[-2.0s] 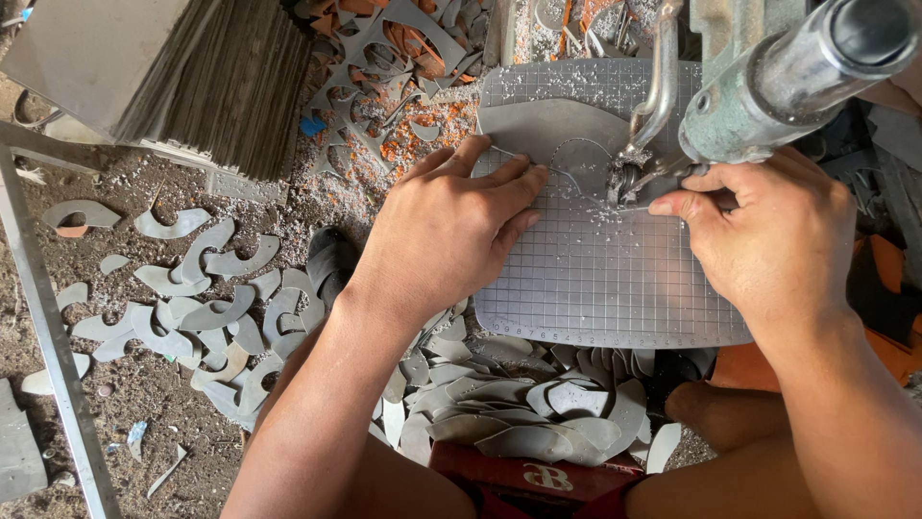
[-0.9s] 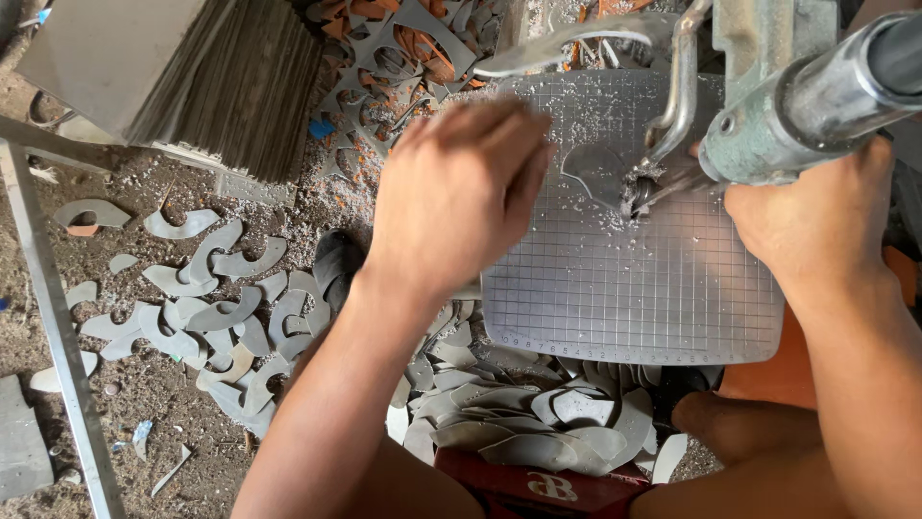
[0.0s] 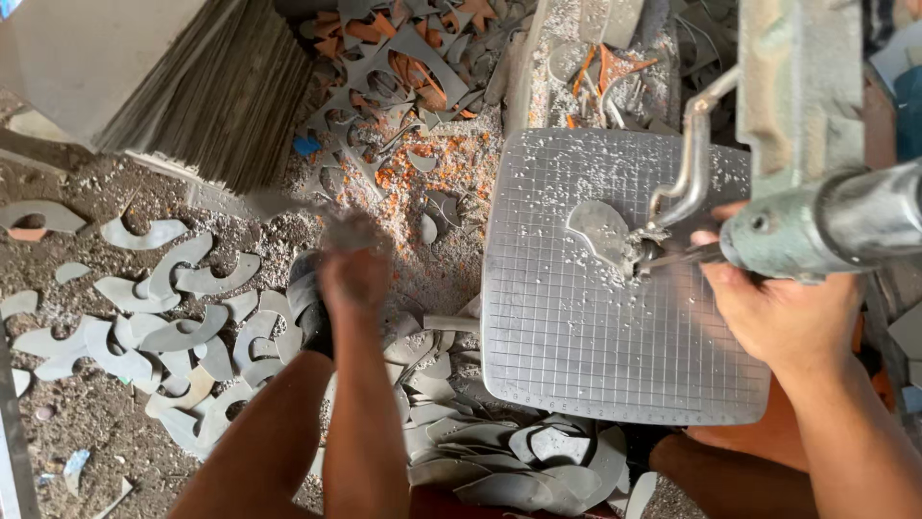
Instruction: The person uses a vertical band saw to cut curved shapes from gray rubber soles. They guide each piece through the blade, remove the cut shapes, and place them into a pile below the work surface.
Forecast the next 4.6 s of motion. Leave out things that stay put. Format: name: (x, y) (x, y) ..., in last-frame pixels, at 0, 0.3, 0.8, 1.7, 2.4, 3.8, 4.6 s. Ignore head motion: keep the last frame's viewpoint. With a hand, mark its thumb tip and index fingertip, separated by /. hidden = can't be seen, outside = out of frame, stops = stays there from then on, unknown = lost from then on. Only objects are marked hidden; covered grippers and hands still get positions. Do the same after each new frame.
gray curved rubber sole piece: (310, 211) (246, 255) (90, 362) stops
gray curved rubber sole piece: hidden hidden hidden (558, 489) (611, 312) (622, 298) (621, 294)
left hand: (328, 248)/(350, 212) (260, 229)/(295, 202) (475, 337)/(472, 316) (479, 341)/(471, 318) (566, 333)/(573, 277) (578, 321)/(571, 251) (600, 331)/(569, 261)
right hand: (702, 242)/(721, 233) (736, 246)/(742, 251) (598, 353)/(605, 338) outside/(585, 493) (688, 380)/(687, 353) (691, 331)/(701, 316) (729, 292)/(734, 282)

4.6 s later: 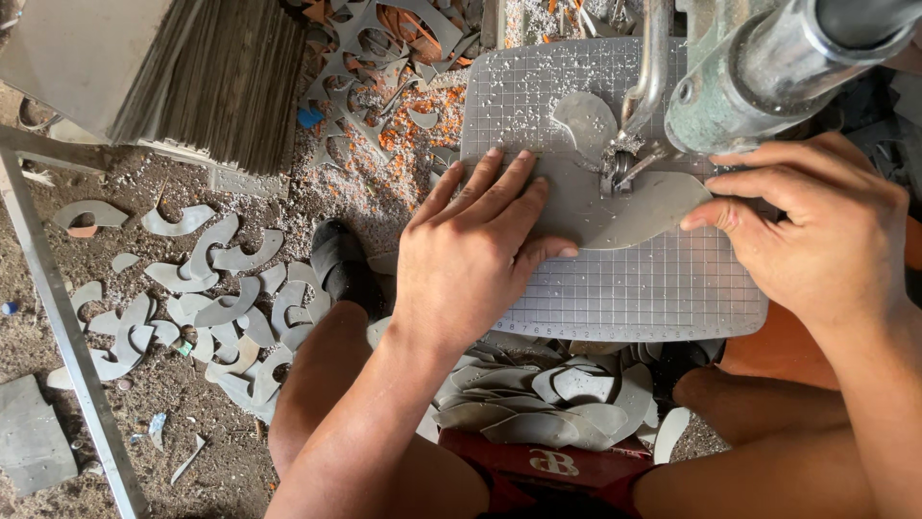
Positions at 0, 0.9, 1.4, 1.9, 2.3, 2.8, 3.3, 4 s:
gray curved rubber sole piece: (598, 211) (601, 201) (590, 213) (592, 214) (593, 205) (604, 201) (602, 187) (597, 165)
left hand: (574, 249)/(536, 180) (607, 242)/(559, 194) (558, 282)/(546, 210) (549, 285)/(525, 235) (565, 294)/(535, 246) (601, 298)/(547, 262) (635, 296)/(576, 268) (609, 277)/(567, 230)
right hand: (718, 197)/(721, 184) (727, 124)/(732, 120) (685, 184)/(703, 165) (642, 246)/(672, 204) (648, 226)/(669, 193) (657, 211)/(666, 179) (664, 199)/(658, 153) (626, 270)/(654, 222)

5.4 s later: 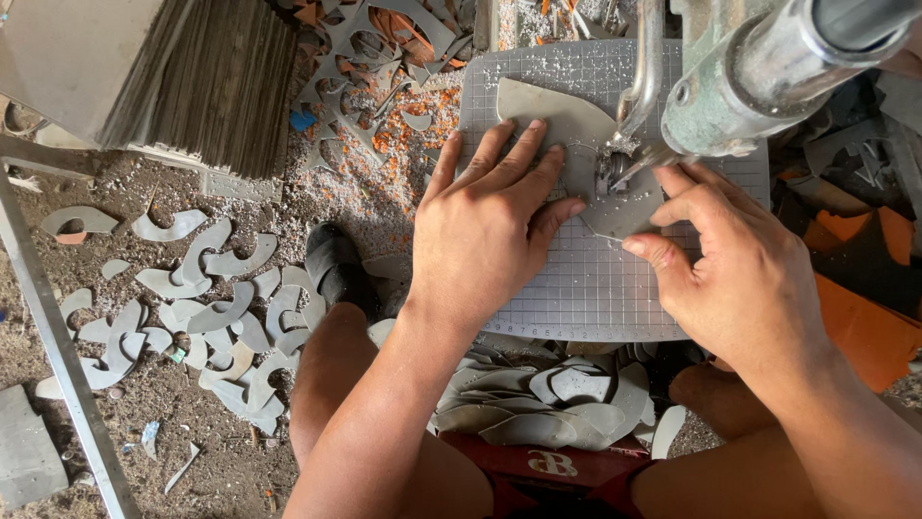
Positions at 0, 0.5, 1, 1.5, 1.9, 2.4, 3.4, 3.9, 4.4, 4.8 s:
gray curved rubber sole piece: (579, 144) (573, 135) (572, 127) (568, 122) (564, 118) (560, 119) (453, 63) (273, 235) stops
gray curved rubber sole piece: hidden hidden hidden hidden hidden hidden hidden hidden (569, 444) (686, 344)
left hand: (580, 208)/(556, 154) (584, 200)/(550, 145) (588, 193)/(546, 142) (584, 185)/(543, 143) (581, 182)/(541, 146) (581, 176)/(538, 141) (403, 140)/(359, 102) (256, 245)/(203, 230) (319, 222)/(300, 196) (579, 370)/(589, 327)
right hand: (632, 238)/(670, 220) (640, 226)/(678, 213) (642, 213)/(685, 200) (649, 200)/(683, 198) (648, 187)/(685, 181) (649, 178)/(685, 173) (696, 190)/(702, 171) (619, 339)/(613, 316) (597, 449)/(557, 402) (647, 342)/(649, 311)

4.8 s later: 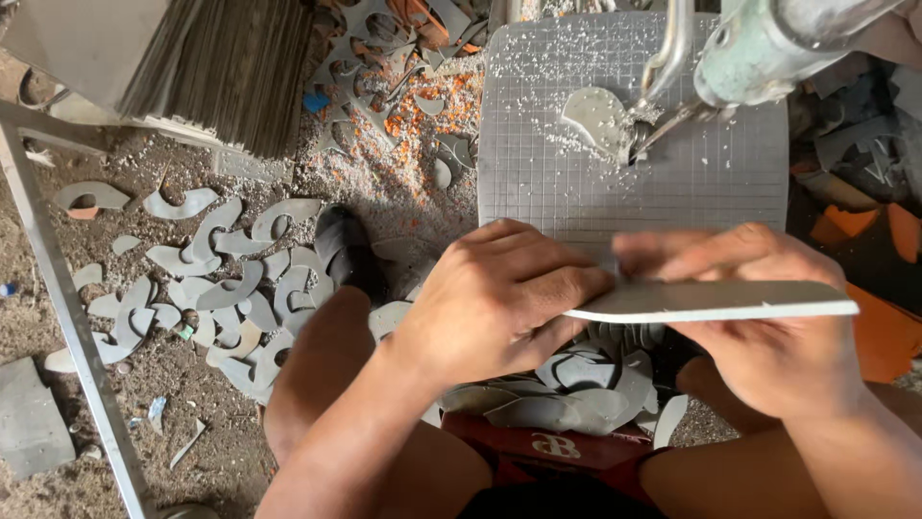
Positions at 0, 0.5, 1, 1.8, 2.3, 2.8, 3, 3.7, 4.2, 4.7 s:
small gray teardrop rubber offcut: (596, 120) (596, 120) (596, 120) (596, 120) (596, 120) (596, 120) (596, 120) (596, 120) outside hidden
gray curved rubber sole piece: (706, 300) (600, 243) (604, 193) (609, 181) (607, 174) (612, 169) (612, 164) (616, 175) (596, 183) (610, 180)
left hand: (594, 327)/(607, 282) (560, 283)/(559, 200) (558, 217)/(559, 147) (568, 212)/(554, 139) (583, 214)/(552, 154) (594, 212)/(556, 165) (601, 209)/(559, 165) (629, 208)/(593, 169) (532, 121)/(559, 41) (562, 250)/(549, 171)
right hand: (664, 302)/(668, 268) (699, 314)/(692, 268) (704, 244)/(684, 222) (698, 205)/(701, 181) (703, 168)/(731, 134) (707, 142)/(722, 96) (709, 126)/(715, 91) (758, 53)/(782, 34) (715, 104)/(733, 84) (628, 258)/(683, 182)

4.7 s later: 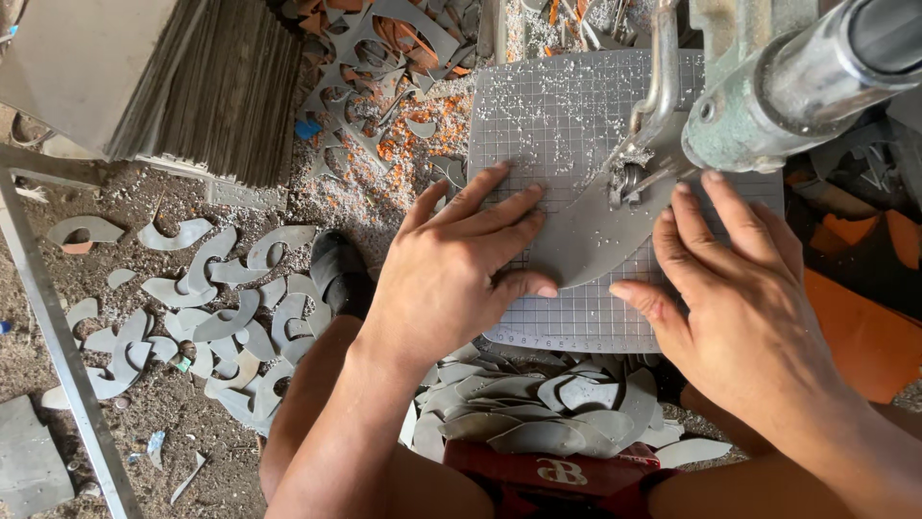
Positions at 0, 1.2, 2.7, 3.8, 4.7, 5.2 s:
gray curved rubber sole piece: (598, 223) (610, 198) (606, 176) (586, 163) (588, 147) (578, 143)
left hand: (552, 297)/(536, 218) (599, 303)/(560, 232) (556, 214)/(557, 168) (576, 199)/(529, 144) (576, 189)/(529, 136) (572, 187)/(523, 136)
right hand: (620, 300)/(672, 222) (647, 247)/(669, 191) (600, 289)/(659, 249) (642, 262)/(665, 181) (647, 239)/(699, 223) (657, 220)/(699, 211)

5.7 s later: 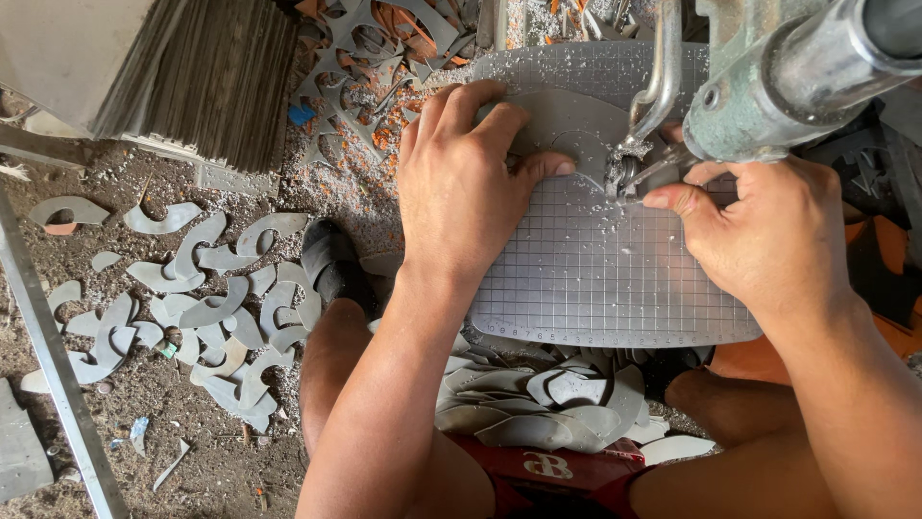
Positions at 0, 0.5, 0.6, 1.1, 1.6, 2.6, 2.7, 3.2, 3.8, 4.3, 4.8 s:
gray curved rubber sole piece: (572, 118) (569, 114) (571, 113) (413, 67) (148, 334) stops
gray curved rubber sole piece: hidden hidden hidden hidden hidden (705, 294) (676, 272) (592, 228) (585, 207) (587, 207) (603, 206)
left hand: (569, 169)/(520, 120) (569, 162)/(518, 119) (570, 160)/(519, 116) (420, 147)/(398, 141) (183, 271)/(161, 280) (382, 173)/(373, 150) (439, 193)/(427, 157) (542, 271)/(538, 203) (545, 236)/(533, 165) (546, 237)/(532, 172) (568, 244)/(543, 185)
right hand: (650, 187)/(684, 143) (654, 174)/(686, 135) (668, 169)/(690, 146) (805, 109)/(814, 95) (615, 306)/(620, 286) (808, 266)/(826, 212) (778, 261)/(806, 218) (665, 298)/(666, 271) (661, 261)/(661, 243) (671, 260)/(665, 242) (688, 232)/(690, 218)

